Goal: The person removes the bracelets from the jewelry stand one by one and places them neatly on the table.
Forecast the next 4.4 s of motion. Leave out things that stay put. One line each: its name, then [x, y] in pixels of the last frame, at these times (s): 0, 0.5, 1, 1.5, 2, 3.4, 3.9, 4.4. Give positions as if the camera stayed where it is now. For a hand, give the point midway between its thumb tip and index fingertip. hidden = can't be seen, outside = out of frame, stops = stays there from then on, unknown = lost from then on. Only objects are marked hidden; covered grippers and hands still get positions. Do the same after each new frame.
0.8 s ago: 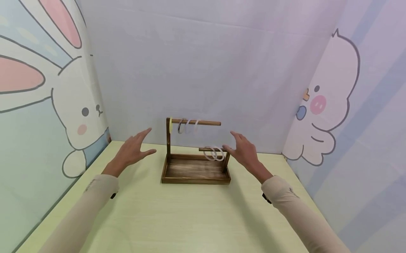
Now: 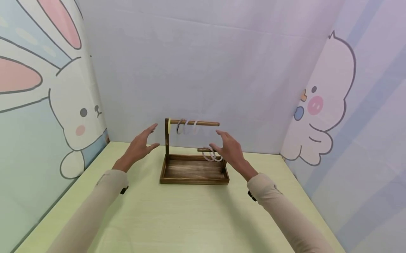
left hand: [156, 135] [160, 133] [162, 129] [164, 128] stops
right hand: [213, 138] [204, 136] [199, 136] [195, 134] [191, 132] [191, 131] [194, 131] [200, 130]

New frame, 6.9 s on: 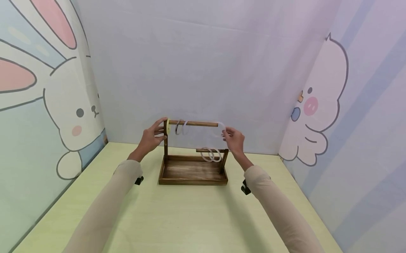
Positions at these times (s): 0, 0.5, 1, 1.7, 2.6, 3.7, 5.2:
white translucent bangle: [219, 130] [222, 132] [215, 136] [197, 144] [176, 168] [165, 191] [163, 193]
right hand: [224, 130] [228, 133] [221, 136] [203, 142] [181, 165] [170, 187] [170, 191]

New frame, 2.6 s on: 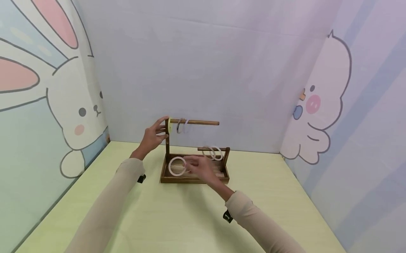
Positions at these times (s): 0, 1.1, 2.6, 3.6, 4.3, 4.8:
white translucent bangle: [178, 167] [167, 190] [165, 192] stops
right hand: [183, 164] [172, 185] [172, 189] [173, 191] [174, 187] [176, 175]

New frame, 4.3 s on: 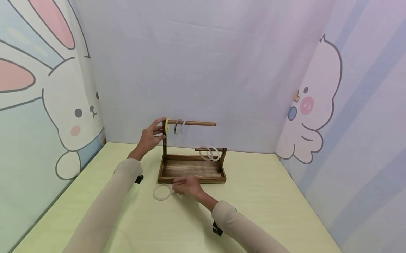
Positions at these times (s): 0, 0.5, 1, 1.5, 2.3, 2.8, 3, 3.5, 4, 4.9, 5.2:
lavender bangle: [184, 127] [184, 127] [184, 127] [184, 127] [184, 127] [184, 127] [184, 127] [182, 127] [182, 127] [189, 128] [192, 129]
right hand: [172, 187] [174, 176] [179, 163] [181, 150] [184, 139] [184, 132] [183, 131] [179, 130] [178, 130] [189, 129] [195, 130]

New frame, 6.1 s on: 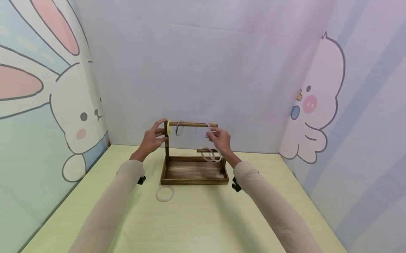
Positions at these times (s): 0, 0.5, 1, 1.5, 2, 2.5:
lavender bangle: [204, 130] [211, 131] [214, 132] [218, 134] [215, 137] [206, 141]
right hand: [207, 131] [214, 131] [218, 130] [223, 133] [221, 137] [213, 139]

